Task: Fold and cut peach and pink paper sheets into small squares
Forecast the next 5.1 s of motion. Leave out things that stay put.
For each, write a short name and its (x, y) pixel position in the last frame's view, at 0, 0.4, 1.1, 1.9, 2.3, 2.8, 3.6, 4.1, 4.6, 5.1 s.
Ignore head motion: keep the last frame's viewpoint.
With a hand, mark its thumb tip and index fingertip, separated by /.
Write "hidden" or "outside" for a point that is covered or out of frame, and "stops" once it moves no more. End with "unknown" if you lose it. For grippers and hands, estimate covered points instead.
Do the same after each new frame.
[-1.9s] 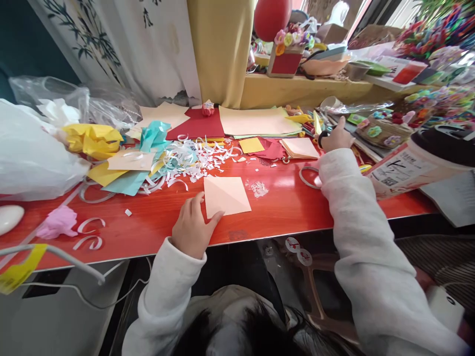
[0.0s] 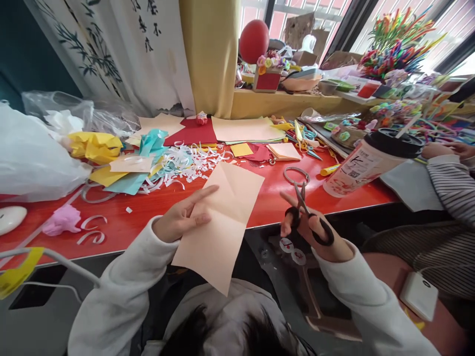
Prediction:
black-handled scissors: (304, 214) (279, 220) (265, 218) (244, 238) (242, 239) (238, 233) stops
creased peach paper sheet: (221, 223) (231, 231) (237, 195) (205, 185) (208, 187) (212, 190) stops
left hand: (212, 217)/(217, 188) (221, 230)/(227, 189) (239, 216)/(248, 228) (212, 197)/(220, 212) (210, 200)/(216, 217) (214, 204)/(221, 229) (216, 205)/(224, 229) (214, 205)/(224, 231) (217, 205)/(226, 234) (218, 204)/(226, 220)
right hand: (311, 220)/(281, 199) (260, 226)/(261, 214) (253, 201)/(256, 203) (240, 256)/(224, 220) (227, 250)/(224, 240) (224, 243)/(222, 237) (226, 242)/(225, 238) (225, 241)/(225, 238) (226, 239)/(226, 237) (224, 239)/(229, 241)

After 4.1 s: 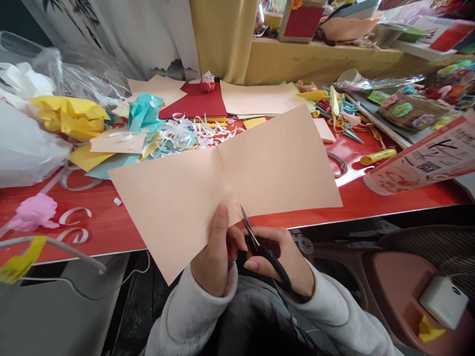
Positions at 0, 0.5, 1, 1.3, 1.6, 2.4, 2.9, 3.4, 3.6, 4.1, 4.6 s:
black-handled scissors: (260, 250) (261, 248) (260, 242) (260, 242) (260, 239) (263, 236) (266, 239) (268, 236) (269, 234) (270, 230) (270, 224)
creased peach paper sheet: (224, 184) (228, 184) (224, 184) (227, 184) (228, 185) (241, 193) (243, 195) stops
left hand: (224, 206)/(238, 246) (228, 206)/(240, 249) (229, 204)/(240, 227) (230, 205)/(239, 234) (234, 205)/(242, 237) (243, 210)/(242, 249) (248, 213)/(245, 245) (250, 218)/(249, 254) (251, 217)/(250, 254) (252, 218)/(252, 257) (253, 222)/(258, 257)
right hand: (240, 266)/(237, 250) (241, 261)/(238, 248) (237, 255)/(242, 251) (238, 257)/(242, 248) (239, 251)/(242, 246) (242, 241)/(240, 242) (243, 240)/(247, 249) (245, 234)/(251, 255) (243, 235)/(254, 254) (244, 239)/(260, 244) (245, 234)/(263, 241)

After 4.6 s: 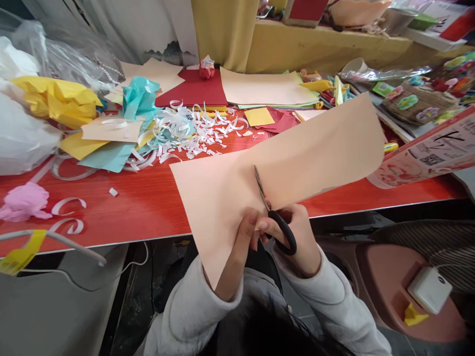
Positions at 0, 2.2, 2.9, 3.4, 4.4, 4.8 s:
black-handled scissors: (272, 215) (274, 201) (282, 198) (312, 221) (348, 210) (329, 199)
creased peach paper sheet: (249, 185) (242, 206) (170, 199) (172, 184) (174, 195) (174, 195)
peach paper square with diagonal crease: hidden hidden (285, 172) (285, 172) (283, 231) (268, 246)
left hand: (255, 213)/(260, 248) (265, 224)/(261, 258) (215, 207)/(217, 233) (194, 202)/(175, 175) (262, 206)/(258, 214) (255, 198)/(250, 188)
right hand: (248, 224)/(265, 231) (254, 196)/(253, 194) (292, 184)/(248, 203) (287, 236)/(279, 213) (306, 214)/(318, 173) (301, 208)/(308, 183)

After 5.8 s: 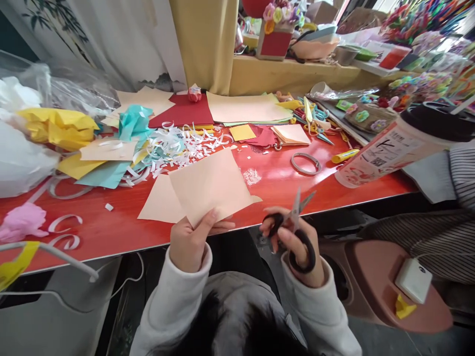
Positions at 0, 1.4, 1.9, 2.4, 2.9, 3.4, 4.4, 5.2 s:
black-handled scissors: (293, 222) (269, 251) (259, 194) (248, 190) (248, 190) (248, 190) (252, 194) (251, 208)
creased peach paper sheet: (160, 202) (160, 202) (160, 202) (160, 202) (169, 195) (163, 190) (89, 144) (89, 144)
peach paper square with diagonal crease: (212, 186) (211, 198) (145, 188) (290, 132) (288, 135) (291, 133) stops
left hand: (222, 210)/(218, 213) (219, 225)/(226, 236) (164, 207)/(180, 219) (201, 216)/(200, 202) (201, 226)/(180, 203) (142, 220)/(149, 193) (194, 169)/(204, 164) (185, 164)/(190, 163)
right hand: (274, 227)/(265, 210) (245, 256)/(254, 255) (258, 202)/(261, 183) (297, 141)/(291, 147) (292, 135)/(308, 132) (223, 182)/(214, 162) (259, 197)/(258, 184) (261, 223)/(256, 196)

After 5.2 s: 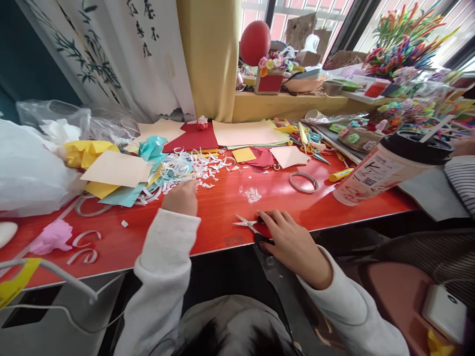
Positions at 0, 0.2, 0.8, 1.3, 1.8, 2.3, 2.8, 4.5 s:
black-handled scissors: (253, 225) (271, 231) (298, 189) (298, 190) (295, 192) (284, 197) (265, 198) (265, 198)
stack of red and yellow paper squares: (252, 156) (252, 156) (252, 156) (261, 154) (266, 155) (261, 139) (248, 139) (254, 156)
left hand: (194, 185)/(198, 183) (166, 178)/(169, 168) (259, 171)/(253, 151) (256, 145)/(260, 141) (265, 161)/(262, 155) (262, 144)/(260, 138) (255, 137)/(250, 130) (251, 153)/(252, 143)
right hand: (263, 240)/(258, 214) (272, 242)/(266, 223) (288, 188)/(287, 187) (287, 188)/(286, 188) (283, 191)/(282, 190) (276, 197)/(281, 182) (274, 166)/(274, 155) (257, 162)/(265, 144)

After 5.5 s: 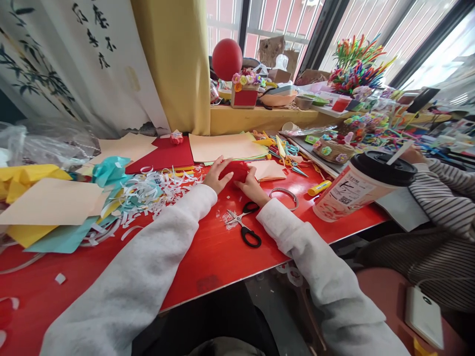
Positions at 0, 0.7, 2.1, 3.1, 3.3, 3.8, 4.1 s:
stack of red and yellow paper squares: (235, 172) (231, 161) (233, 166) (241, 170) (245, 172) (233, 168) (233, 168)
left hand: (233, 174)/(232, 159) (225, 167)/(233, 164) (226, 174)/(227, 156) (241, 173)/(235, 159) (244, 170)/(239, 157) (265, 179)/(255, 168) (265, 178)/(254, 163)
right hand: (234, 181)/(243, 169) (244, 162)/(242, 167) (235, 171)/(235, 158) (259, 171)/(257, 163) (268, 165)/(271, 159) (272, 168)/(278, 168) (272, 161)/(273, 159)

